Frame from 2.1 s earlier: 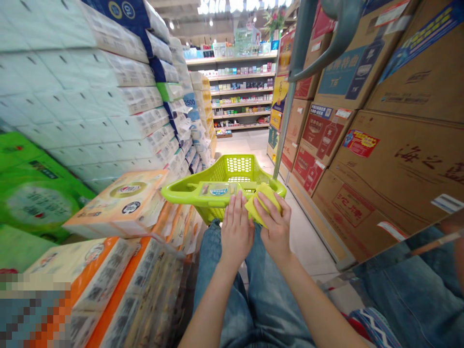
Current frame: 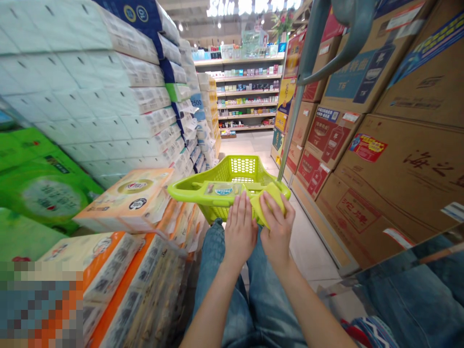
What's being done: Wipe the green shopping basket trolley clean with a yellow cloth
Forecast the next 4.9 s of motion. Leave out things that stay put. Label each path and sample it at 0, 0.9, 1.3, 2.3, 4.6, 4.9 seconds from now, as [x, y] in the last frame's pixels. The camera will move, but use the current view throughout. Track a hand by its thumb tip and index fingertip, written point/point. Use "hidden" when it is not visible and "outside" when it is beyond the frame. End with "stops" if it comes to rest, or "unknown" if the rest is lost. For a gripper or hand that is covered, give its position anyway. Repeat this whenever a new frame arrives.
green shopping basket trolley: [238, 185] [238, 185] [238, 185] [237, 183] [257, 183] [256, 186]
yellow cloth: [268, 203] [288, 194] [266, 202] [282, 193] [198, 181] [187, 187]
left hand: [251, 219]/[249, 197] [252, 219]/[249, 197] [251, 219]/[250, 198] [259, 211]/[257, 192] unknown
right hand: [269, 216]/[260, 195] [288, 210]/[281, 186] [270, 215]/[258, 197] [285, 197]/[270, 190] [196, 192]/[194, 174] [191, 198]/[181, 182]

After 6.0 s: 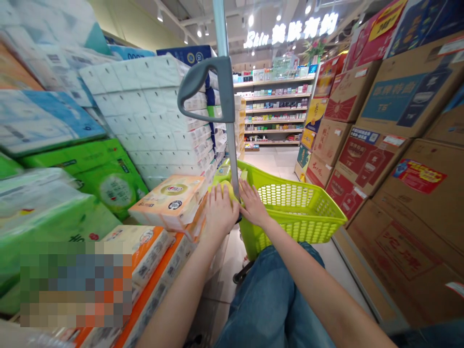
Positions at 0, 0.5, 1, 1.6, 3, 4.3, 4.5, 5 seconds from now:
yellow cloth: [223, 190] [222, 195] [223, 197] [218, 197] [223, 199] [211, 190] [225, 200] [225, 201]
left hand: [230, 200]/[225, 184] [225, 211]/[233, 190] [224, 215]/[232, 193] [221, 213]/[230, 194] [225, 216]/[234, 196] [208, 206]/[214, 186] [225, 218]/[235, 200] [227, 218]/[237, 201]
right hand: [235, 202]/[236, 181] [233, 219]/[241, 193] [232, 224]/[243, 194] stops

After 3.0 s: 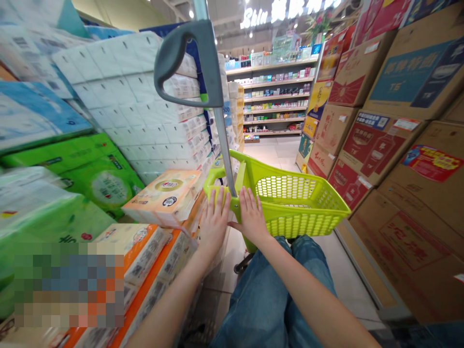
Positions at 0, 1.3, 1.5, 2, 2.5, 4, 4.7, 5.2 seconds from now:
yellow cloth: [218, 195] [204, 186] [220, 196] [221, 197] [220, 196] [222, 197] [205, 187] [220, 194]
left hand: [221, 213]/[230, 192] [202, 203]/[208, 182] [221, 215]/[231, 196] [223, 215]/[233, 197] [224, 214]/[232, 195] [220, 213]/[232, 194] [204, 204]/[213, 183] [219, 211]/[230, 194]

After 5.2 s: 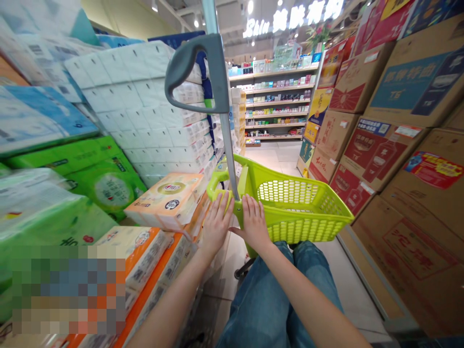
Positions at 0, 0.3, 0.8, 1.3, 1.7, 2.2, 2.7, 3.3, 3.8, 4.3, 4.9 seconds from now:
yellow cloth: [223, 198] [208, 192] [222, 199] [219, 198] [208, 191] [211, 191] [224, 200] [215, 195] [217, 199] [219, 200] [226, 204]
left hand: [222, 215]/[233, 198] [205, 208]/[215, 189] [220, 215]/[233, 199] [218, 215]/[230, 195] [207, 207]/[217, 187] [210, 209]/[220, 189] [230, 222]/[238, 202] [216, 215]/[224, 193] [220, 215]/[225, 203] [219, 217]/[227, 205] [224, 220]/[235, 208]

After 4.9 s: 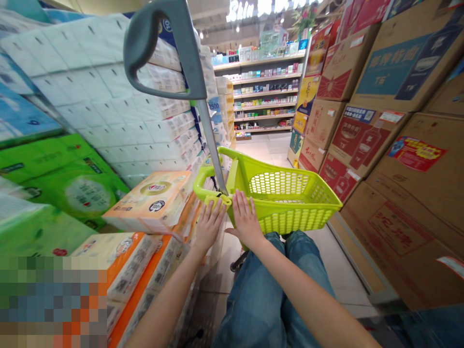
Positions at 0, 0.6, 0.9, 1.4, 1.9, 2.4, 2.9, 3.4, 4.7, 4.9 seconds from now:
yellow cloth: [216, 201] [205, 197] [220, 207] [205, 198] [208, 200] [220, 205] [198, 195] [203, 198] [207, 198] [213, 201]
left hand: [215, 218]/[226, 205] [205, 211]/[212, 199] [218, 220]/[229, 209] [207, 214]/[211, 199] [205, 215]/[215, 202] [222, 221]/[230, 208] [202, 210]/[201, 194] [203, 211]/[208, 197] [203, 210]/[206, 194] [210, 213]/[211, 198]

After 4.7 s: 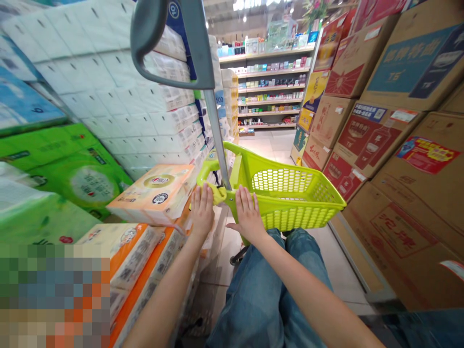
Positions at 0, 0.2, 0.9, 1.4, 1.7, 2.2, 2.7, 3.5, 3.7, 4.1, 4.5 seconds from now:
yellow cloth: [210, 192] [216, 195] [223, 201] [208, 191] [220, 200] [214, 196] [223, 202] [180, 74] [196, 101] [205, 149] [211, 146]
left hand: [206, 204]/[210, 188] [213, 208]/[215, 192] [218, 211]/[226, 196] [208, 204]/[204, 187] [220, 211]/[227, 197] [212, 208]/[214, 192] [212, 215]/[224, 199] [171, 105]/[174, 67] [199, 115]/[219, 98] [204, 156]/[229, 153] [210, 157]/[235, 149]

